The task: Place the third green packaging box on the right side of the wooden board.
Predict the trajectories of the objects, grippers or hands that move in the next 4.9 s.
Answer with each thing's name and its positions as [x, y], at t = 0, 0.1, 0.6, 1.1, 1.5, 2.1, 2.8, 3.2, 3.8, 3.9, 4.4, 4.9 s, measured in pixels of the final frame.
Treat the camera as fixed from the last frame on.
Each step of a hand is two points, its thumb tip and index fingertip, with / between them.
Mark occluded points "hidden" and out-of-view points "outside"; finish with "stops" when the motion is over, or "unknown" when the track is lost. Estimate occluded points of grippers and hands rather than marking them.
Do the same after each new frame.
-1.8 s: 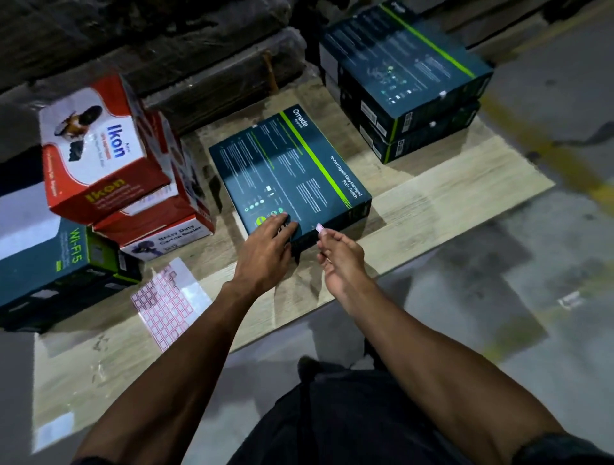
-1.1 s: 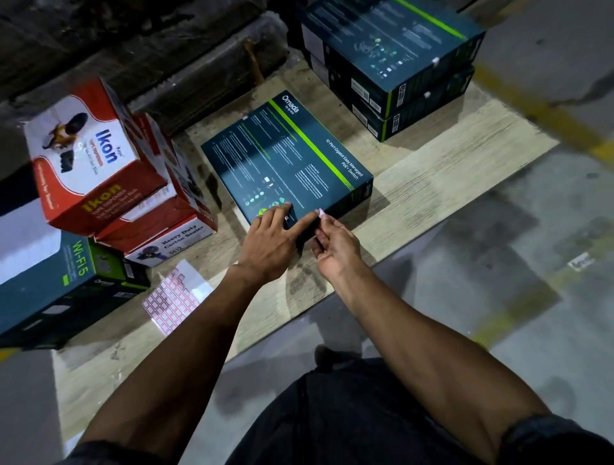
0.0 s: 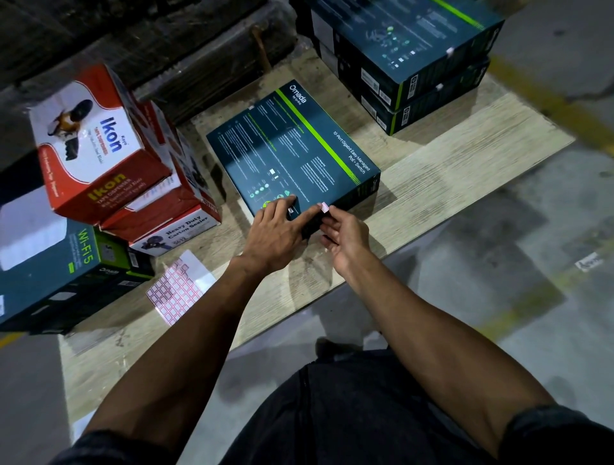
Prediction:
left hand: [308, 229]/[316, 203] [309, 229]/[316, 202] [308, 230]/[316, 202] [298, 224]/[288, 197] [302, 223]/[282, 197] [301, 225]/[283, 198] [300, 225]/[282, 197] [299, 224]/[281, 196] [298, 223]/[287, 192] [296, 227]/[292, 193] stops
right hand: [325, 209]/[322, 210] [322, 207]/[320, 209] [321, 207]/[322, 213] [329, 201]/[342, 180] [320, 204]/[328, 145] [318, 205]/[321, 150] [319, 206]/[322, 151] [319, 205]/[321, 152] [328, 212]/[314, 168] [334, 211]/[314, 174] [334, 203]/[315, 177] [319, 200]/[316, 180]

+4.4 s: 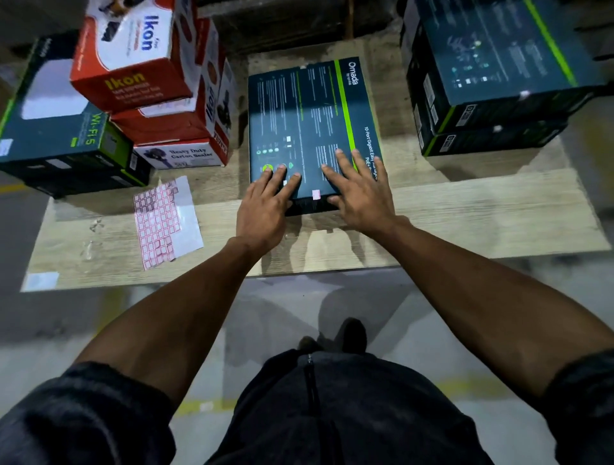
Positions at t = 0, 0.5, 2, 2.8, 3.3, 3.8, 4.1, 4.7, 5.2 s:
left hand: [286, 199]/[293, 171] [287, 198]/[293, 169] [284, 214]/[294, 172] [279, 218]/[293, 171] [279, 218]/[294, 171] [282, 219]/[294, 171] [281, 219]/[294, 172] [283, 183]/[266, 160] [283, 181]/[265, 158]
right hand: [330, 196]/[324, 162] [314, 186]/[324, 165] [314, 202]/[325, 166] [311, 196]/[324, 166] [312, 196]/[323, 169] [311, 195]/[324, 167] [312, 196]/[323, 169] [315, 182]/[343, 145] [312, 185]/[342, 144]

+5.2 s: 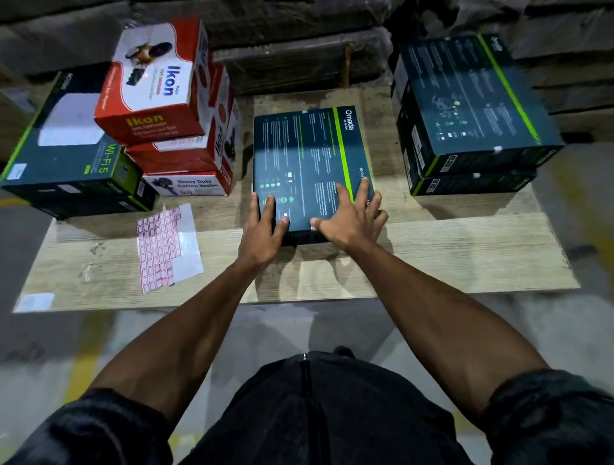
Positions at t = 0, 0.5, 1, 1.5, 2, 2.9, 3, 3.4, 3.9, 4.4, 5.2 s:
green Omada switch box: [312, 172] [312, 172] [312, 172] [312, 172] [312, 172] [315, 213] [314, 215] [320, 197] [399, 125] [467, 82] [445, 100]
small pink sticker: [314, 227] [314, 227] [314, 227] [314, 227] [314, 227] [315, 275] [313, 276] [302, 264] [406, 186] [537, 115] [516, 118]
left hand: [284, 214]/[268, 192] [285, 214]/[269, 193] [285, 214]/[269, 193] [284, 214]/[268, 193] [287, 235]/[270, 212] [287, 215]/[266, 198] [287, 216]/[267, 198] [283, 200]/[260, 168] [365, 116]/[326, 70] [463, 58]/[425, 29] [460, 69]/[425, 46]
right hand: [311, 218]/[339, 183] [309, 223]/[340, 184] [310, 232]/[336, 188] [308, 228]/[335, 191] [311, 248]/[338, 210] [339, 209]/[362, 201] [338, 213]/[359, 203] [342, 203]/[391, 166] [441, 125]/[505, 70] [555, 40]/[577, 6] [536, 52]/[545, 34]

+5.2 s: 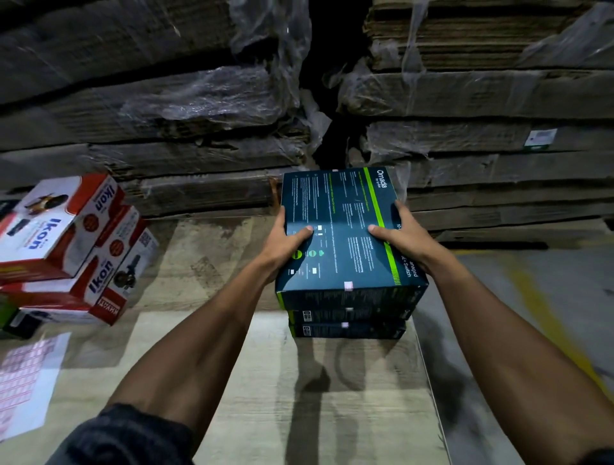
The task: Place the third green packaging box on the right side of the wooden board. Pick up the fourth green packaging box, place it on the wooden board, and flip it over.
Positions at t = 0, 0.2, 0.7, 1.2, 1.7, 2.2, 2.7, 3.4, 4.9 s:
green Omada switch box: [345, 233] [346, 231] [324, 237] stops
left hand: [310, 230]/[288, 206] [309, 228]/[284, 204] [268, 248]/[254, 233] [112, 404]/[91, 386] outside outside outside outside outside
right hand: [365, 226]/[394, 201] [364, 224]/[391, 200] [324, 238]/[342, 215] [150, 379]/[161, 346] outside/[17, 329] outside/[4, 295] outside outside outside/[39, 348]

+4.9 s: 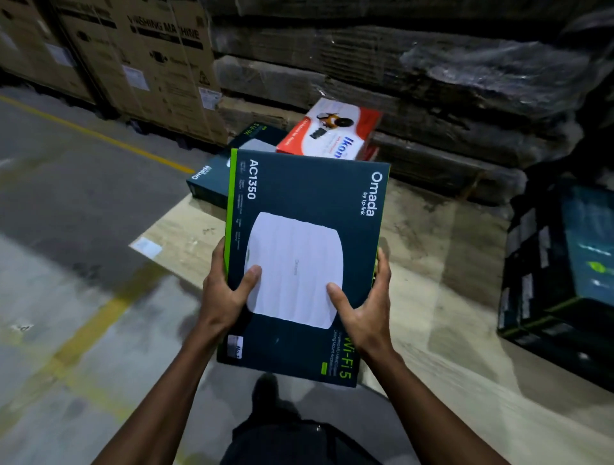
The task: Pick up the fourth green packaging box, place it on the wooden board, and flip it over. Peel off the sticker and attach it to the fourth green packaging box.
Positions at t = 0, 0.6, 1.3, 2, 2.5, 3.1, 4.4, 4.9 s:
green Omada Wi-Fi 5 box: [299, 267] [390, 313] [390, 303] [404, 277] [437, 247] [419, 266] [395, 278] [401, 269]
left hand: [257, 267]/[236, 234] [364, 290]/[348, 261] [332, 263]/[347, 235] [350, 299]/[365, 254] [380, 247]/[407, 194] [425, 185]/[430, 139] [369, 331]/[355, 290] [378, 327]/[365, 281]
right hand: [329, 284]/[376, 245] [428, 326]/[467, 306] [446, 311]/[442, 305] [464, 283]/[452, 288] [452, 292]/[531, 241] [518, 224]/[536, 203] [431, 282]/[452, 266] [417, 322]/[435, 306]

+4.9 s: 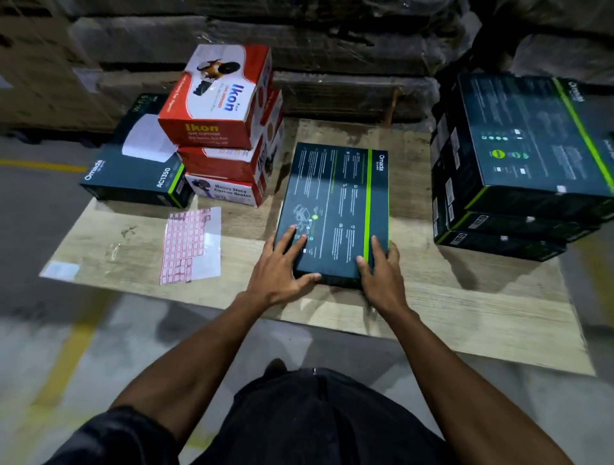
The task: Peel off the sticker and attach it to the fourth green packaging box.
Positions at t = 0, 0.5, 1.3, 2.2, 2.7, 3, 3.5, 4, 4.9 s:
small pink sticker: hidden hidden hidden hidden hidden [195, 275] [195, 247] [329, 245] [370, 287]
left hand: [321, 273]/[302, 233] [274, 283]/[260, 260] [162, 270]/[167, 257] [167, 273]/[172, 261] [168, 273]/[172, 261] [168, 272]/[173, 261] [169, 269]/[171, 257] [269, 264]/[276, 233] [320, 283]/[319, 263]
right hand: [360, 256]/[374, 236] [316, 277]/[320, 260] [188, 270]/[191, 262] [186, 275]/[189, 271] [191, 275]/[192, 272] [195, 279]/[191, 279] [201, 253]/[195, 246] [309, 283]/[328, 249] [367, 288]/[371, 288]

